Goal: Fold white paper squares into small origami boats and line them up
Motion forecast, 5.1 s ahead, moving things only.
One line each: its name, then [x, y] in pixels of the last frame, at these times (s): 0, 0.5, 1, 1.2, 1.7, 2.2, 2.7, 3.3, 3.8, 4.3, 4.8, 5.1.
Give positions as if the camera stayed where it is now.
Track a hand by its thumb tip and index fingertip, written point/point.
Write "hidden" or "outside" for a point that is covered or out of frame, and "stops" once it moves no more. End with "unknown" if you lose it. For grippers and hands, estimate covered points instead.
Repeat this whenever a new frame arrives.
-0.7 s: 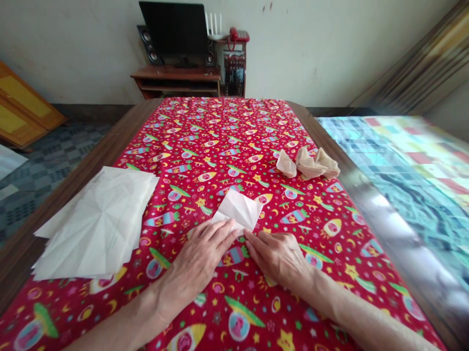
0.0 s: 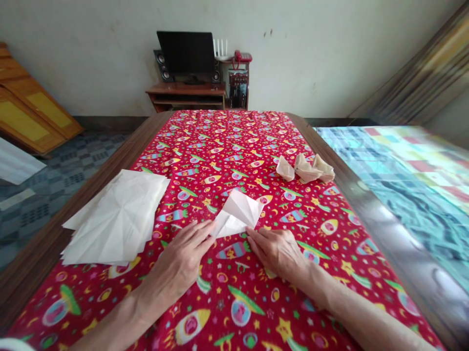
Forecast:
small folded white origami paper: [236, 214] [239, 211] [242, 227] [239, 223] [237, 219] stops
left hand: [201, 246]/[220, 236] [225, 238]/[241, 229] [221, 224]/[237, 220] [212, 238]/[236, 227] [212, 245]/[232, 233] [211, 247]/[234, 236] [212, 248]/[233, 237] [212, 249]/[233, 237] [215, 250]/[235, 237] [213, 249]/[237, 234] [210, 247]/[232, 241] [227, 225]/[240, 228]
right hand: [250, 238]/[248, 232] [269, 210]/[254, 202] [254, 253]/[247, 250] [248, 253]/[240, 248] [244, 225]/[250, 231] [243, 223]/[251, 229] [243, 222]/[251, 229] [243, 222]/[250, 229] [244, 222]/[248, 225] [242, 266]/[235, 234] [260, 256]/[248, 239] [252, 248]/[248, 240]

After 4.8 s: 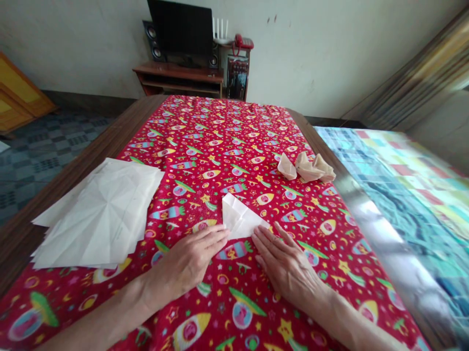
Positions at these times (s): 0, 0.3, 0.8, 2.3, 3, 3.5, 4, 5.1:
left hand: [210, 247]/[233, 241] [228, 224]/[241, 227] [214, 231]/[236, 225] [209, 254]/[230, 239] [213, 252]/[232, 240] [226, 234]/[242, 224] [237, 220]/[246, 200] [237, 224]/[241, 203]
right hand: [262, 257]/[250, 239] [254, 248]/[249, 239] [244, 225]/[248, 222] [243, 220]/[249, 226] [243, 260]/[238, 226] [246, 254]/[239, 236] [258, 231]/[265, 225] [259, 229]/[263, 223]

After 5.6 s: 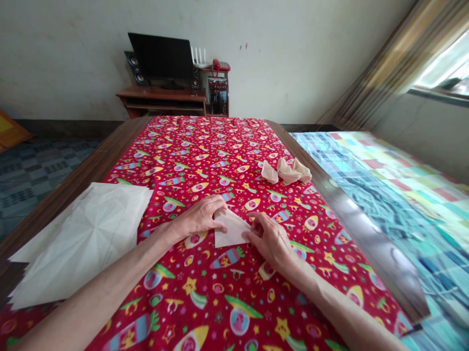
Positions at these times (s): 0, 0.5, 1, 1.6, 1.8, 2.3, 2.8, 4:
small folded white origami paper: [231, 228] [231, 230] [234, 227] [234, 227] [234, 227] [234, 226] [234, 227] [232, 204]
left hand: [228, 231]/[225, 215] [222, 222]/[221, 218] [226, 220]/[223, 221] [213, 230]/[223, 227] [220, 241]/[231, 225] [231, 253]/[243, 229] [211, 242]/[223, 230] [215, 205]/[217, 211]
right hand: [246, 234]/[248, 226] [248, 228]/[251, 233] [243, 219]/[244, 219] [255, 226]/[247, 225] [256, 229]/[246, 226] [253, 249]/[242, 226] [253, 230]/[249, 228] [253, 206]/[252, 209]

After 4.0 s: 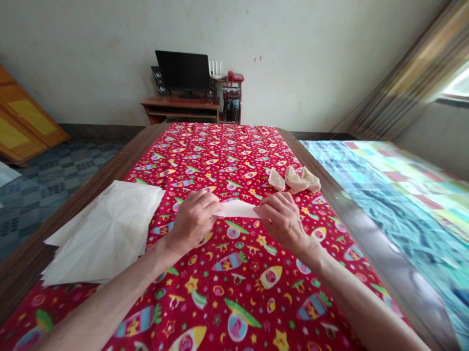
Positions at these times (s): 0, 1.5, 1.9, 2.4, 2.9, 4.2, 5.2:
small folded white origami paper: [237, 209] [235, 221] [237, 221] [237, 219] [235, 221] [227, 211] [230, 226]
left hand: [220, 208]/[222, 214] [212, 220]/[223, 213] [240, 249]/[248, 226] [238, 248]/[246, 229] [208, 246]/[220, 228] [223, 213]/[212, 190] [219, 223]/[234, 218]
right hand: [258, 212]/[256, 215] [255, 223]/[259, 228] [255, 223]/[259, 229] [245, 250]/[235, 227] [257, 251]/[249, 229] [239, 216]/[237, 215] [243, 225]/[236, 218]

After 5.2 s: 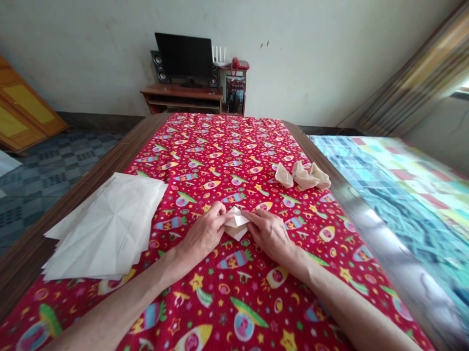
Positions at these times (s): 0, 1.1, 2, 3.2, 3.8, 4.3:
left hand: [224, 220]/[240, 214] [227, 230]/[231, 232] [223, 231]/[229, 225] [227, 228]/[230, 226] [225, 218]/[222, 223] [229, 226]/[237, 214]
right hand: [249, 222]/[241, 214] [249, 224]/[243, 218] [247, 228]/[243, 231] [246, 228]/[243, 229] [246, 218]/[251, 224] [246, 218]/[252, 225]

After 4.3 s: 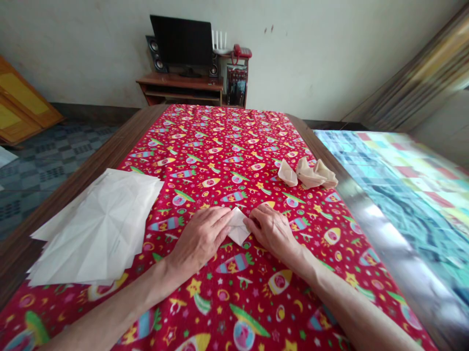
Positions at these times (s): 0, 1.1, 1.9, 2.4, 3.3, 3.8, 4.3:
small folded white origami paper: [237, 226] [237, 227] [238, 222] [241, 212] [234, 224] stops
left hand: [229, 227]/[237, 215] [215, 247]/[229, 229] [231, 214]/[224, 225] [233, 213]/[230, 193] [216, 235]/[234, 230] [213, 241]/[233, 237] [216, 240]/[233, 230]
right hand: [246, 219]/[253, 225] [270, 249]/[252, 228] [238, 235]/[240, 216] [248, 207]/[242, 198] [251, 227]/[241, 224] [252, 227]/[241, 223] [245, 242]/[235, 238]

